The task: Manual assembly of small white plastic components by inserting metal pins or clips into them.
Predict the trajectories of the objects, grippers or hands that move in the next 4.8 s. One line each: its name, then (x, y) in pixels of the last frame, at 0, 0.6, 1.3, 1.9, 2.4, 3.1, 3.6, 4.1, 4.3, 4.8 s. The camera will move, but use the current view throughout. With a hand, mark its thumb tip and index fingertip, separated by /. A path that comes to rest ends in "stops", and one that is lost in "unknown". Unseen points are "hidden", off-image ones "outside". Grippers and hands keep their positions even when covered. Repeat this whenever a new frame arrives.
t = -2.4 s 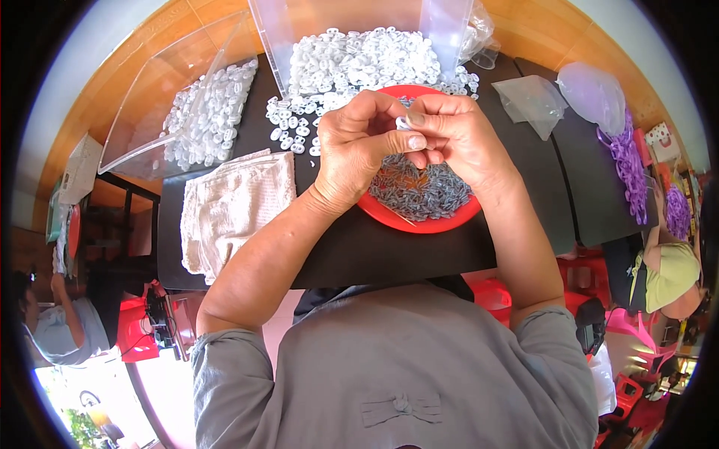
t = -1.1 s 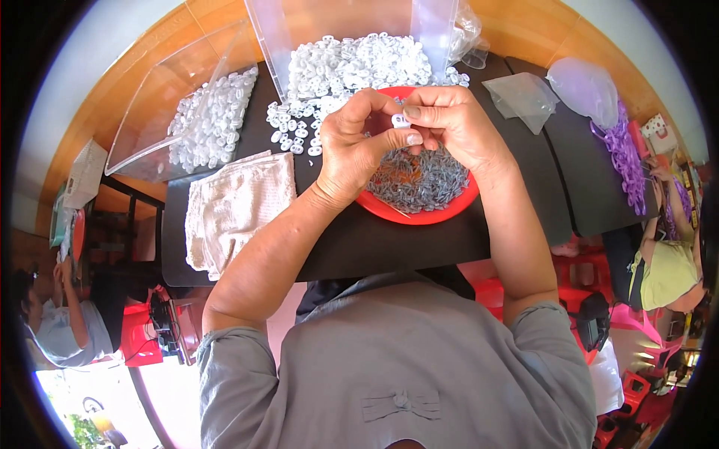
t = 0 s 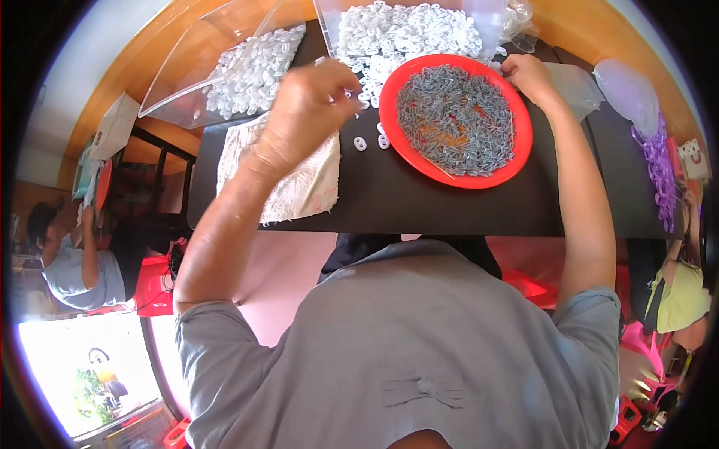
white oval plastic base: hidden hidden hidden (515, 95) (515, 72) (441, 90) (442, 89) (443, 81) stops
left hand: (348, 98)/(344, 82) (368, 104)/(361, 82) (366, 86)/(359, 79) (423, 77)/(418, 74) (430, 82)/(429, 81) (434, 77)/(440, 91) (435, 79)/(439, 93) (436, 72)/(438, 91) (437, 74)/(436, 87) (435, 80)/(439, 86)
right hand: (509, 73)/(505, 70) (513, 86)/(518, 78) (515, 89)/(519, 88) (517, 95)/(520, 91) (514, 76)/(516, 75) (456, 85)/(456, 79) (454, 87)/(451, 73) (450, 82)/(456, 79) (447, 83)/(453, 82) (451, 79)/(446, 76)

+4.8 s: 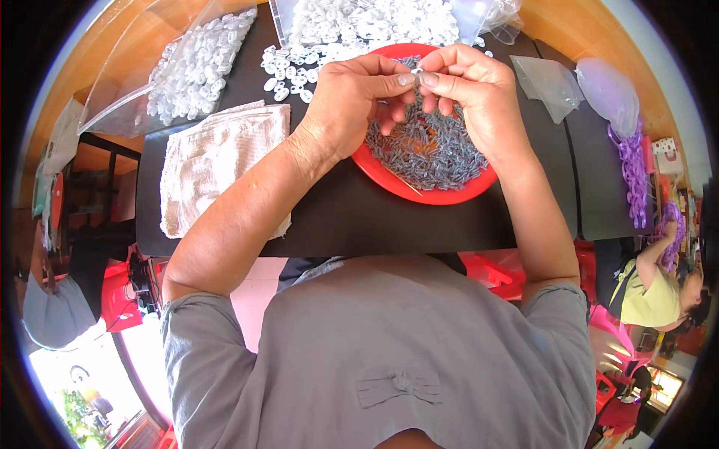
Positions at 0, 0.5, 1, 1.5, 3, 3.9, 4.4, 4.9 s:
white oval plastic base: (417, 74) (405, 78) (404, 75) (406, 86) (404, 73) (410, 77) (409, 79) (408, 85)
small gray metal pin: hidden hidden hidden (434, 106) (416, 74) (415, 78) (412, 80) hidden
left hand: (407, 76)/(410, 82) (400, 71)/(400, 81) (398, 67)/(400, 72) (402, 76)/(404, 77) (400, 72)/(400, 78) (406, 79)/(406, 82) (409, 81)/(406, 85) (407, 85)/(405, 89)
right hand: (426, 76)/(421, 72) (439, 132)/(434, 114) (443, 102)/(446, 98) (446, 108)/(443, 100) (430, 81)/(418, 72) (429, 80)/(418, 67) (425, 82)/(416, 69) (426, 84)/(414, 75)

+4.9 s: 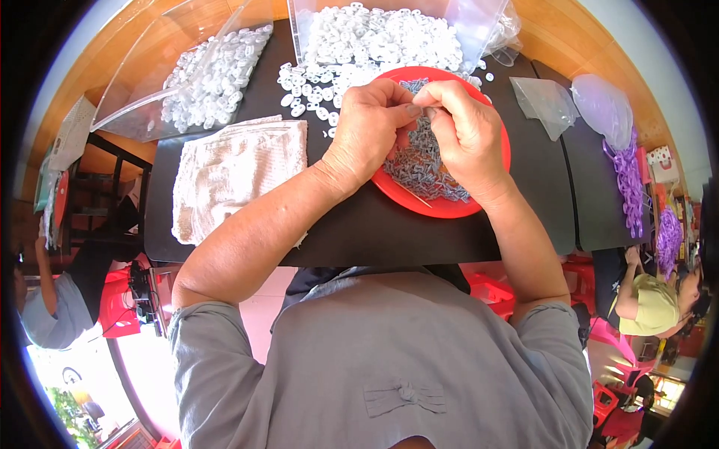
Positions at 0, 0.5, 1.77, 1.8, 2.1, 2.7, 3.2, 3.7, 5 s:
right hand: (435, 106)/(426, 98) (435, 101)/(428, 88) (432, 102)/(427, 89) (433, 102)/(427, 90) (432, 104)/(428, 96) (436, 110)/(429, 102) (427, 112)/(420, 105) (503, 81)/(506, 80) (496, 74)/(487, 67)

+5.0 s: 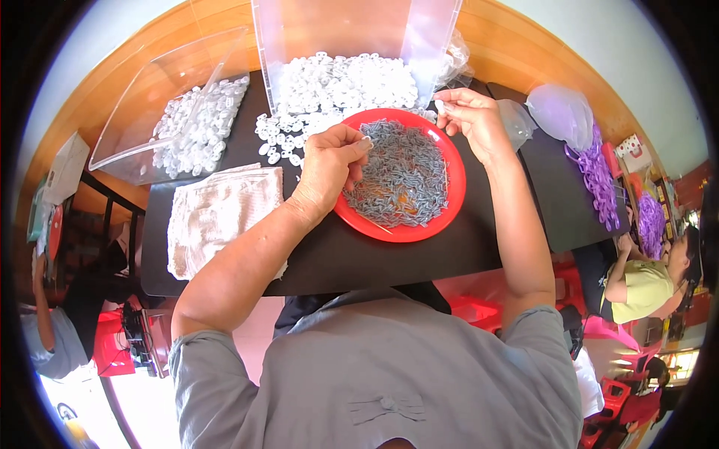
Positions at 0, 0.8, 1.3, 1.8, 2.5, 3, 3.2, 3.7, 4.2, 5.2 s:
white oval plastic base: (367, 139) (364, 131) (363, 134) (369, 131) (382, 146) (376, 148) (374, 149) (328, 102) hidden hidden
white oval plastic cap: (439, 107) (379, 125) (371, 131) (375, 128) (382, 143) (376, 147) (374, 148) (328, 102) hidden hidden
left hand: (368, 141)/(367, 148) (366, 133)/(366, 143) (366, 135)/(367, 143) (369, 135)/(369, 142) (388, 155)/(382, 135) (386, 161)/(378, 140) (387, 165)/(379, 141) (331, 106)/(322, 96) (269, 117)/(265, 108) (304, 252)/(315, 243)
right hand: (446, 105)/(438, 100) (385, 125)/(380, 115) (378, 132)/(374, 124) (385, 128)/(379, 130) (392, 132)/(386, 148) (385, 137)/(382, 157) (383, 137)/(380, 156) (381, 144)/(384, 140) (383, 162)/(389, 157) (381, 145)/(394, 145)

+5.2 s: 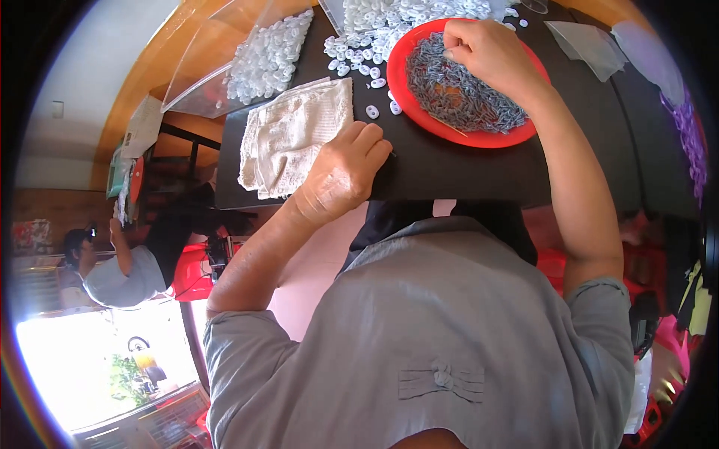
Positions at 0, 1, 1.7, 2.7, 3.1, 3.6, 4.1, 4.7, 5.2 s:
small gray metal pin: hidden hidden hidden (436, 46) (429, 52) (429, 48) (429, 46) (431, 42) (445, 32)
left hand: (375, 158)/(385, 148) (377, 149)/(375, 145) (407, 57)/(412, 63) (377, 44)/(379, 47) (335, 37)/(332, 44) (360, 52)/(367, 42) (348, 51)/(354, 45) (358, 50)/(354, 50) (434, 45)/(430, 40)
right hand: (451, 49)/(465, 48) (433, 37)/(446, 38) (422, 57)/(410, 51) (443, 45)/(441, 42) (440, 54)/(441, 48) (439, 49)/(440, 45) (438, 48)/(442, 43) (441, 44)/(444, 39) (452, 29)/(449, 36)

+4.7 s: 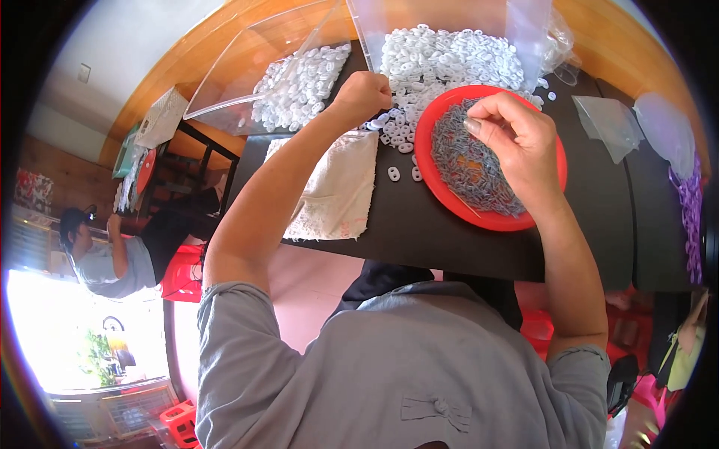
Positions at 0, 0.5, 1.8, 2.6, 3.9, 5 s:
small gray metal pin: (466, 119) (480, 107) (473, 107) (475, 106) (471, 110) (471, 113)
left hand: (389, 100)/(386, 98) (467, 119)/(464, 112) (466, 122)/(464, 115) (476, 127)/(470, 118) (461, 109)/(461, 116) (465, 115)/(463, 123)
right hand: (474, 123)/(479, 118) (488, 106)/(483, 112) (480, 108)/(474, 111) stops

